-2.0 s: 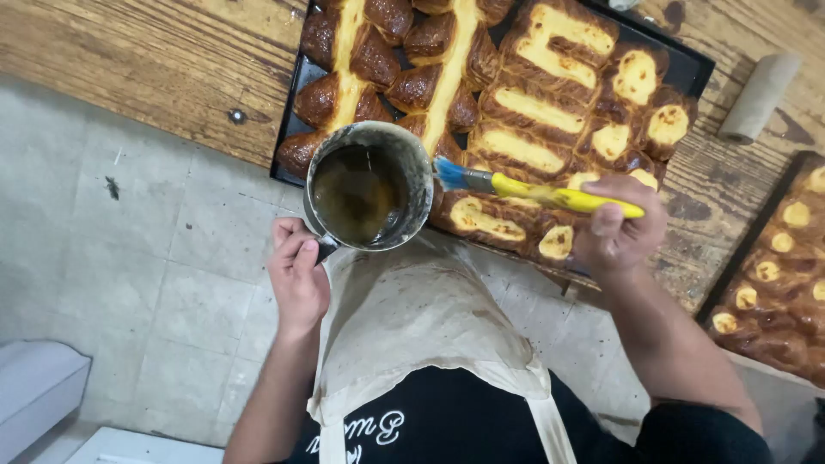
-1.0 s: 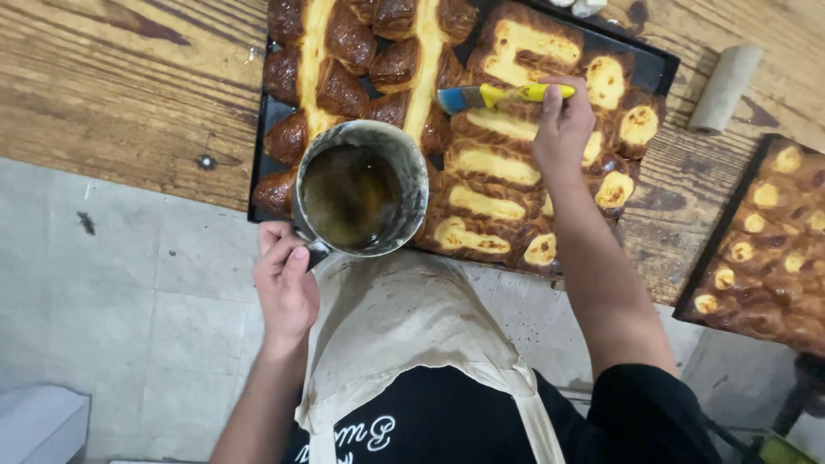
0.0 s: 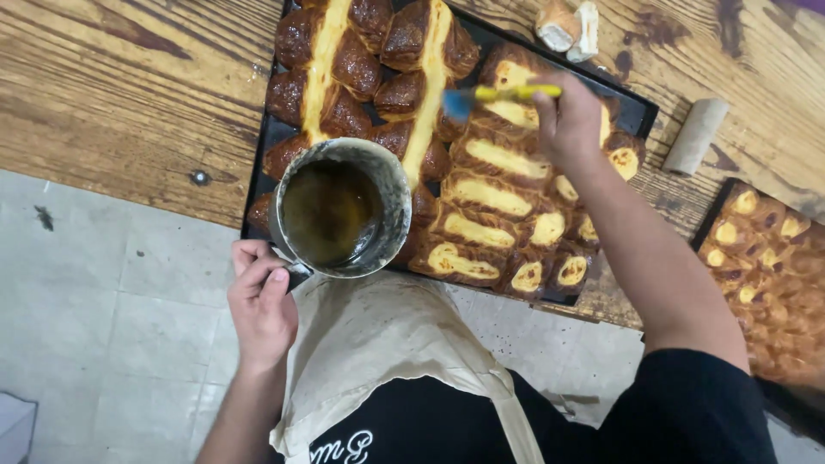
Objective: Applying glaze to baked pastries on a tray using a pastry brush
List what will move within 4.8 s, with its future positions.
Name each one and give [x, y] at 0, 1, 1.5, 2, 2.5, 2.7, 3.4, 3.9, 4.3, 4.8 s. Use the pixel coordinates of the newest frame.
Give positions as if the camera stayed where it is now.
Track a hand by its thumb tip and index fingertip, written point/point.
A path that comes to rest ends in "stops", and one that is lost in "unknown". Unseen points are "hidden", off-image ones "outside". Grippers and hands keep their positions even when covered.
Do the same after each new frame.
metal glaze pot with black handle: [342, 208] [332, 216] [393, 231] [418, 231] [413, 213] [404, 206] [388, 206] [402, 261] [426, 290] [469, 290]
yellow pastry brush with blue bristles: [498, 95] [481, 131] [444, 240] [480, 231] [526, 121] [554, 39] [508, 130] [544, 261] [471, 313] [584, 290]
left hand: [281, 268]/[291, 282] [272, 281]/[278, 291] [330, 282]/[328, 295] [357, 274]/[353, 287] [357, 264]/[358, 277] [348, 260]/[350, 273] [332, 265]/[330, 279] [344, 315]/[341, 327] [367, 329]/[362, 339] [419, 334]/[417, 346]
right hand: [535, 89]/[535, 84] [502, 148]/[506, 134] [480, 233]/[469, 224] [516, 217]/[505, 212] [566, 94]/[556, 99] [590, 21]/[590, 23] [519, 153]/[520, 142] [612, 289]/[589, 264] [505, 317]/[495, 305] [659, 296]/[633, 282]

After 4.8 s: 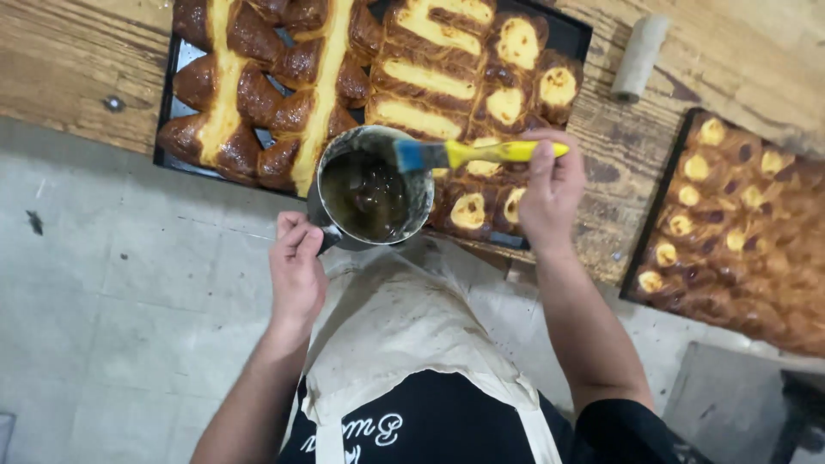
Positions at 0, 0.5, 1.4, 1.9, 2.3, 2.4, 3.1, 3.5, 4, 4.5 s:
metal glaze pot with black handle: [373, 186] [380, 182] [393, 135] [428, 99] [424, 87] [417, 84] [386, 102] [382, 143] [408, 190] [396, 210]
yellow pastry brush with blue bristles: [477, 153] [535, 58] [538, 50] [497, 67] [532, 24] outside [516, 30] [481, 194] [461, 189] [533, 179]
left hand: [317, 231]/[319, 249] [338, 244]/[347, 266] [353, 191]/[358, 208] [384, 148]/[385, 167] [379, 129]/[382, 156] [375, 128]/[377, 154] [343, 155]/[344, 176] [337, 201]/[340, 219] [361, 239]/[361, 254] [344, 257]/[345, 273]
right hand: [553, 143]/[528, 137] [577, 33]/[570, 38] [609, 30]/[586, 28] [548, 27]/[526, 34] outside outside [536, 59]/[532, 51] [504, 207]/[501, 200] [482, 185]/[475, 178] [608, 164]/[581, 161]

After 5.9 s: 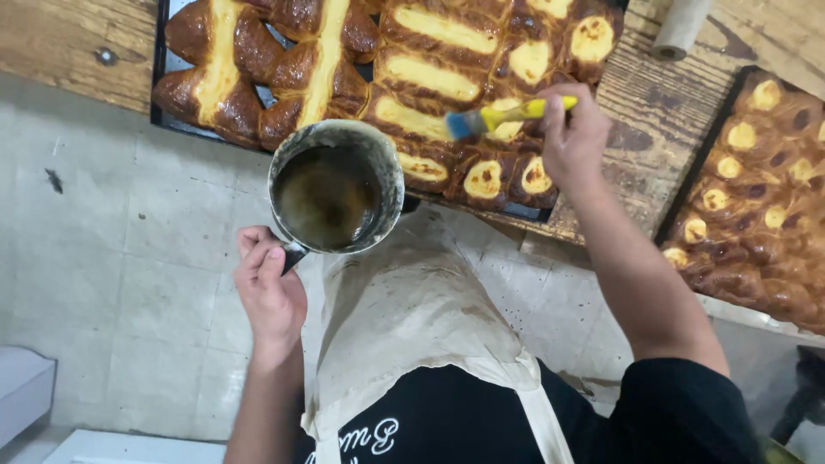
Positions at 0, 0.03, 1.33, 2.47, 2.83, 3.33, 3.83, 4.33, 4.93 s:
metal glaze pot with black handle: [335, 187] [334, 184] [245, 127] [251, 123] [260, 129] [272, 124] [241, 117] [225, 114] [251, 119]
yellow pastry brush with blue bristles: [508, 115] [510, 117] [324, 152] [430, 149] [474, 177] [325, 139] [398, 161] [399, 114] [383, 183]
left hand: [278, 246]/[284, 266] [276, 248]/[281, 265] [156, 152]/[154, 173] [154, 132]/[153, 159] [160, 144]/[155, 167] [172, 138]/[171, 159] [139, 138]/[137, 159] [132, 134]/[129, 162] [152, 142]/[152, 162]
right hand: [560, 93]/[549, 91] [555, 101]/[543, 98] [386, 179]/[384, 168] [480, 161]/[474, 160] [519, 196]/[511, 191] [367, 143]/[361, 137] [442, 178]/[433, 171] [445, 121]/[441, 119] [432, 203]/[423, 194]

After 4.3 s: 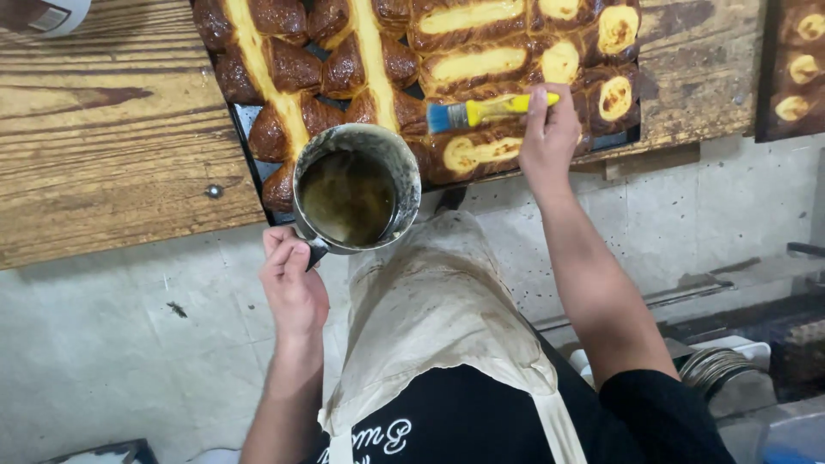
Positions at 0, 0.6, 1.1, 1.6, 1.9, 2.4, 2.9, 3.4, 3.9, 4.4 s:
metal glaze pot with black handle: [356, 188] [370, 182] [385, 178] [377, 178] [380, 179] [400, 161] [371, 135] [363, 143] [371, 121] [384, 108]
yellow pastry brush with blue bristles: [490, 110] [493, 177] [521, 175] [544, 173] [565, 183] [441, 144] [483, 56] [490, 2] [497, 10] outside
left hand: [303, 242]/[309, 264] [313, 240]/[318, 256] [325, 234]/[327, 251] [318, 235]/[320, 252] [322, 233]/[324, 250] [349, 212]/[351, 227] [329, 198]/[341, 223] [327, 210]/[342, 235] [333, 188]/[343, 212] [344, 172]/[354, 191]
right hand: [540, 93]/[529, 94] [550, 171]/[534, 168] [572, 175]/[559, 170] [566, 188]/[565, 182] [629, 200]/[614, 184] [473, 122]/[462, 120] [524, 9]/[511, 17] outside outside outside

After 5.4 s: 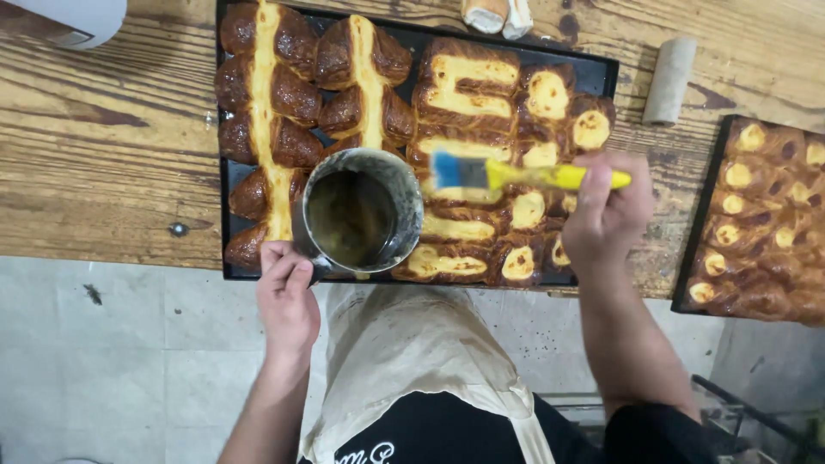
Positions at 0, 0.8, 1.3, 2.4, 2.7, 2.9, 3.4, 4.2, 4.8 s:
metal glaze pot with black handle: [361, 211] [392, 179] [389, 189] [375, 210] [362, 222] [357, 229] [330, 272] [378, 302] [458, 302]
yellow pastry brush with blue bristles: [526, 175] [520, 59] [496, 40] [575, 82] [568, 99] [509, 128] [550, 185] [446, 357] [583, 284]
left hand: [306, 263]/[306, 281] [342, 224]/[346, 242] [338, 235]/[345, 250] [319, 261]/[325, 271] [304, 275]/[306, 289] [299, 283]/[300, 296] [265, 324]/[268, 335] [305, 335]/[303, 345] [395, 329]/[389, 342]
right hand: [607, 170]/[583, 163] [588, 38]/[570, 44] [548, 17]/[536, 30] [634, 68]/[620, 80] [612, 90]/[605, 90] [560, 123]/[545, 122] [592, 185]/[588, 184] [486, 358]/[475, 345] [635, 301]/[618, 293]

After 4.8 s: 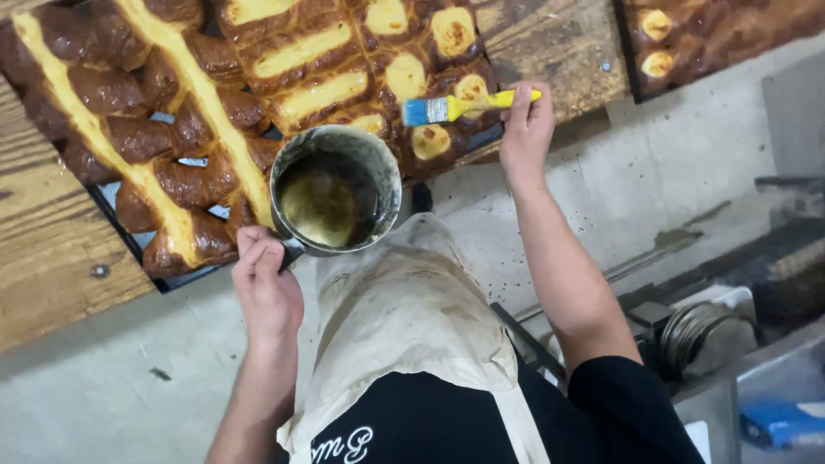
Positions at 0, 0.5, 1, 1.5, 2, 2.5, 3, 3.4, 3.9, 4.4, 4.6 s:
metal glaze pot with black handle: [335, 189] [351, 200] [366, 198] [362, 187] [379, 168] [416, 151] [398, 158] [370, 155] [346, 129] [350, 101] [368, 85]
yellow pastry brush with blue bristles: [469, 106] [471, 72] [511, 79] [466, 140] [523, 98] [467, 86] [477, 40] outside outside outside [432, 28]
left hand: [278, 245]/[281, 259] [318, 277]/[329, 288] [342, 273]/[354, 286] [341, 261]/[353, 274] [354, 238]/[364, 256] [384, 213]/[389, 229] [378, 226]/[385, 243] [354, 226]/[365, 243] [329, 202]/[338, 219] [328, 170]/[338, 188] [341, 154]/[347, 170]
right hand: [526, 88]/[512, 93] [501, 42]/[497, 45] [551, 50]/[541, 53] [503, 112]/[491, 115] [615, 38]/[585, 51] [506, 37]/[487, 46] outside outside outside outside outside

